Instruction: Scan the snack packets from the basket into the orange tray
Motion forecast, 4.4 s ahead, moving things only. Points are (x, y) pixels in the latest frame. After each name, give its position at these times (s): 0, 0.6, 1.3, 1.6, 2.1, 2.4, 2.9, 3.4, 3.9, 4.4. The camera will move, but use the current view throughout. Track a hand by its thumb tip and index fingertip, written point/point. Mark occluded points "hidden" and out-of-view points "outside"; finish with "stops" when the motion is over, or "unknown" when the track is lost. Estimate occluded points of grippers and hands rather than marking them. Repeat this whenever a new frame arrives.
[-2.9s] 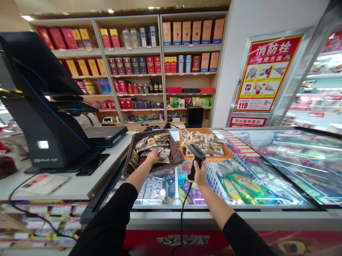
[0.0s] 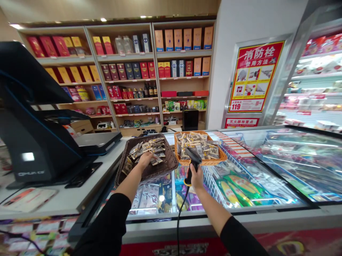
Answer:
black handheld barcode scanner: (193, 160) (193, 161) (178, 165) (179, 164) (200, 160) (197, 159) (194, 159) (188, 161) (183, 162) (204, 159)
small snack packet: (156, 159) (155, 157) (159, 149) (159, 148) (179, 145) hidden hidden hidden hidden hidden
small snack packet: hidden hidden hidden hidden hidden hidden (158, 154) (164, 147) (167, 149) (178, 142)
left hand: (155, 157)/(157, 158) (157, 156)/(152, 157) (160, 150)/(155, 152) (159, 150)/(154, 153) (184, 150)/(181, 150) (163, 152)/(163, 149) (159, 157)/(155, 156) (164, 151)/(164, 150) (165, 152)/(166, 151) (174, 144)/(178, 142)
right hand: (191, 164)/(190, 168) (191, 164)/(191, 168) (177, 172)/(177, 173) (178, 171)/(179, 175) (198, 162)/(197, 165) (193, 163)/(193, 166) (192, 163)/(191, 167) (185, 167)/(186, 171) (181, 170)/(179, 170) (202, 161)/(201, 163)

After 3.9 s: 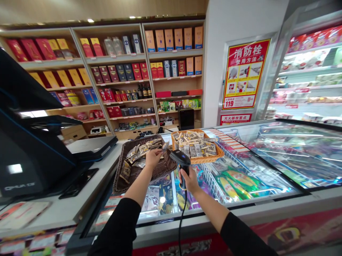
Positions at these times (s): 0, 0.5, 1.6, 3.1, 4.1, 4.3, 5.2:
black handheld barcode scanner: (182, 161) (202, 157) (192, 158) (196, 156) (192, 159) (192, 159) (185, 162)
small snack packet: (165, 150) (176, 141) hidden hidden hidden hidden hidden
small snack packet: hidden hidden (157, 155) (182, 148) hidden hidden hidden
small snack packet: hidden hidden hidden (144, 164) (151, 158) (152, 157) (160, 152)
left hand: (163, 153)/(164, 152) (172, 144)/(176, 142) (159, 157)/(158, 157) (179, 147)/(180, 145) unknown
right hand: (181, 170)/(179, 170) (201, 159)/(200, 161) (189, 162)/(189, 166) (194, 160)/(194, 164) (190, 163)/(190, 167) (190, 164)/(190, 168) (182, 167)/(183, 171)

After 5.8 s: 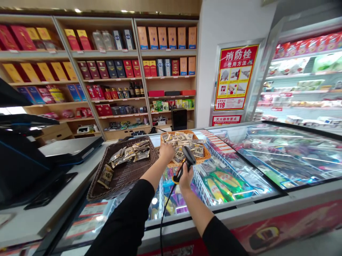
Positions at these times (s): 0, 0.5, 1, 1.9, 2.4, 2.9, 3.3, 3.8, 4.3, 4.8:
black handheld barcode scanner: (187, 159) (185, 159) (180, 163) (175, 164) (162, 168) (164, 167) (186, 159) (193, 158) (190, 158) (179, 162)
small snack packet: (106, 176) (106, 176) (105, 177) (144, 155) (147, 151) (159, 144) (169, 139) hidden hidden hidden
left hand: (174, 147)/(172, 148) (161, 146)/(160, 144) (114, 173)/(111, 169) (144, 148)/(150, 151) (146, 151)/(148, 150) unknown
right hand: (185, 163)/(184, 166) (183, 164)/(182, 166) (178, 167)/(178, 169) (172, 170)/(173, 174) (162, 178)/(163, 175) (163, 176)/(165, 176) (183, 164)/(181, 167) (191, 161)/(190, 164) (187, 161)/(185, 164) (176, 168)/(176, 171)

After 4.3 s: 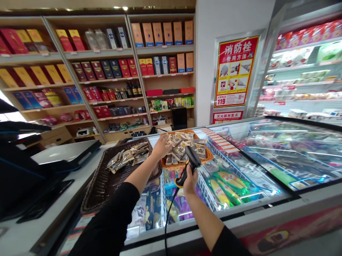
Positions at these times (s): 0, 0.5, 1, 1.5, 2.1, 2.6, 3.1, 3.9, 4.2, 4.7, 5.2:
black handheld barcode scanner: (191, 161) (180, 166) (181, 166) (182, 165) (181, 165) (178, 165) (172, 167) (181, 163) (180, 165) stops
small snack packet: hidden hidden hidden hidden (116, 185) (156, 150) (159, 152) hidden hidden hidden hidden
small snack packet: hidden hidden hidden hidden hidden hidden hidden hidden hidden (133, 178) (139, 155)
left hand: (173, 144)/(169, 136) (139, 198)/(143, 196) (140, 212)/(146, 209) (140, 195)/(143, 192) (122, 186)/(121, 183) (152, 151)/(151, 153) (156, 156)/(154, 157) (162, 160)/(165, 153) (162, 160)/(160, 151) (133, 190)/(140, 179) (138, 150)/(141, 158)
right hand: (188, 165)/(187, 168) (177, 172)/(177, 176) (178, 172)/(179, 175) (179, 171)/(180, 173) (178, 170)/(178, 173) (175, 172)/(176, 177) (168, 177)/(169, 179) (178, 169)/(178, 173) (177, 170)/(178, 174) stops

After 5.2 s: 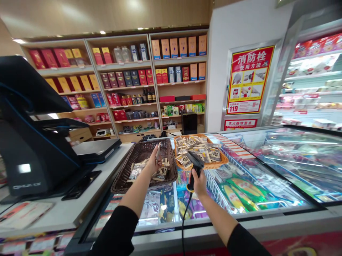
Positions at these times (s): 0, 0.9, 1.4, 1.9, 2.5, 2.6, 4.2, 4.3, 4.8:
black handheld barcode scanner: (195, 164) (180, 169) (192, 163) (199, 161) (193, 163) (190, 165) (202, 162) (204, 162) (199, 162)
small snack packet: (159, 151) (161, 153) (160, 154) (177, 146) hidden hidden hidden hidden hidden
small snack packet: hidden hidden hidden hidden (152, 159) (157, 153) (171, 142) (179, 140) hidden
left hand: (159, 147)/(160, 155) (160, 149)/(163, 150) (158, 152)/(163, 149) (178, 147)/(176, 145) (154, 155)/(156, 160) (154, 149)/(156, 157) (170, 147)/(171, 140) (176, 147)/(178, 139) (165, 157)/(166, 151)
right hand: (193, 168)/(192, 173) (180, 178)/(180, 179) (190, 168)/(191, 173) (196, 166)/(195, 171) (191, 170)/(191, 174) (188, 171)/(188, 175) (201, 165)/(199, 167) (203, 164)/(201, 166) (195, 168)/(195, 172)

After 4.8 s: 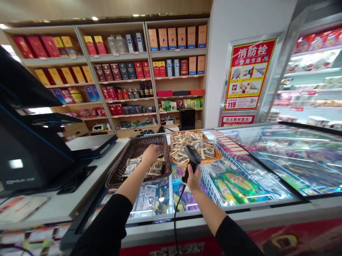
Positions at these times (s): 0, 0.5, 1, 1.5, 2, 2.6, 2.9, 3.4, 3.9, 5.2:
black handheld barcode scanner: (192, 159) (187, 162) (174, 164) (171, 166) (196, 158) (182, 163) (182, 163) (171, 167) (172, 167) (201, 157)
small snack packet: hidden hidden (151, 148) (151, 149) (177, 143) hidden hidden hidden hidden hidden
small snack packet: hidden hidden hidden hidden hidden (148, 158) (153, 158) (150, 154) (152, 153) (189, 139)
right hand: (189, 164)/(188, 168) (184, 167)/(184, 171) (174, 174)/(174, 170) (172, 175)/(172, 173) (194, 162)/(193, 166) (180, 169)/(181, 172) (179, 170)/(181, 173) (172, 178)/(172, 177) (172, 177)/(172, 175) (199, 161)/(198, 163)

